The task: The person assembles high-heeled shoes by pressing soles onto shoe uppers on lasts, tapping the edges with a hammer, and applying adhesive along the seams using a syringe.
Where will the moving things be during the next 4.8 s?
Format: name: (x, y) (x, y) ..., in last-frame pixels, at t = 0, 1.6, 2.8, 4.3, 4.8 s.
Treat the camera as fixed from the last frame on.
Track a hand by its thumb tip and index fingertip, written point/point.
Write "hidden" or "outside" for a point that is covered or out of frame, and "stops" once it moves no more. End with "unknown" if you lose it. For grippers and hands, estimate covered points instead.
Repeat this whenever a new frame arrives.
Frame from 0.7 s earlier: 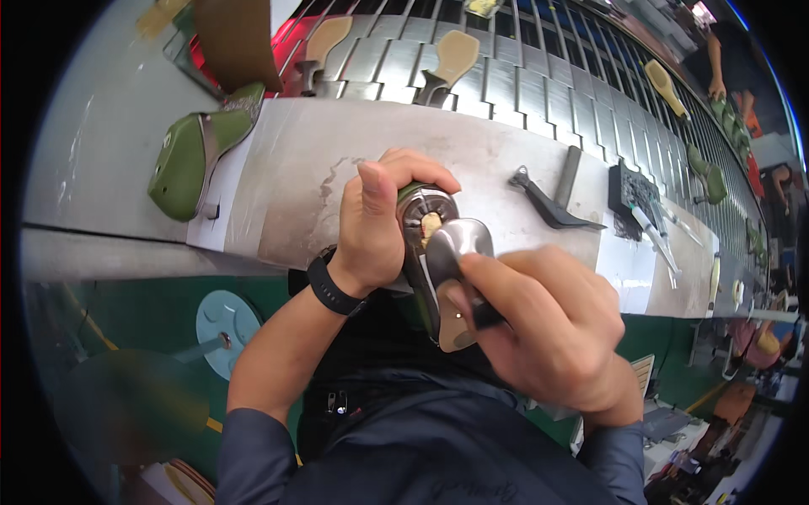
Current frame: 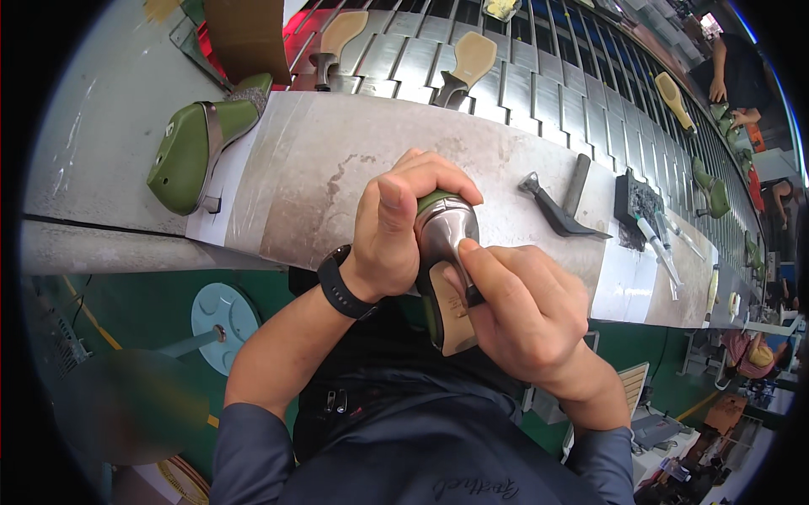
green shoe upper on last: (426, 240) (438, 270) stops
tan sole with silver high heel: (450, 284) (477, 238) (471, 248) stops
left hand: (379, 189)/(468, 199) (491, 147)/(491, 163) (442, 110)/(488, 156) (457, 116)/(487, 162) (466, 117)/(483, 156)
right hand: (465, 263)/(472, 238) (463, 248)/(488, 259) (469, 207)/(480, 213) (441, 276)/(451, 246) (443, 288)/(458, 233)

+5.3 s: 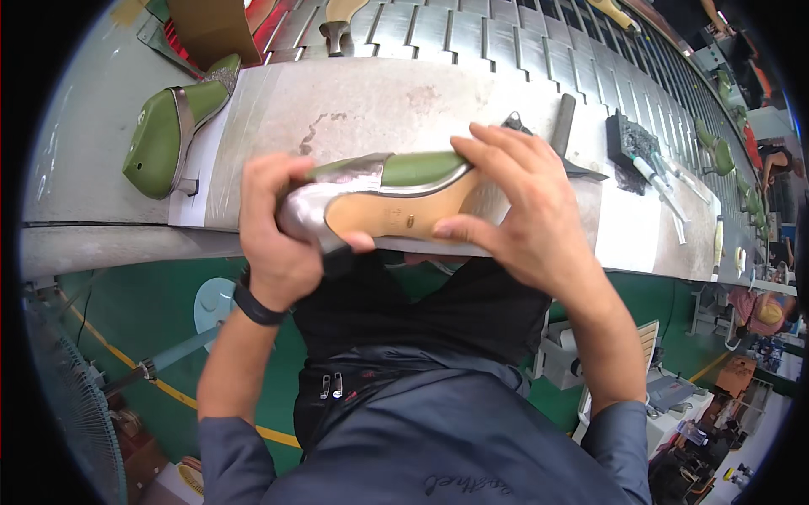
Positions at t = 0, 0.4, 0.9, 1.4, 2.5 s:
green shoe upper on last: (386, 172) (388, 178) (397, 174) (396, 178) (449, 164)
tan sole with silver high heel: (386, 216) (386, 227) (397, 225) (394, 234) (461, 197)
dark cobbler's hammer: (559, 149) (559, 149) (559, 149) (559, 149) (543, 196)
left hand: (375, 235)/(310, 159) (397, 261)/(349, 175) (412, 259)/(375, 186) (417, 255)/(383, 192) (463, 204)/(482, 105)
right hand: (447, 218)/(469, 136) (439, 219)/(440, 132) (437, 207)/(442, 133) (433, 201)/(440, 144) (569, 209)/(541, 171)

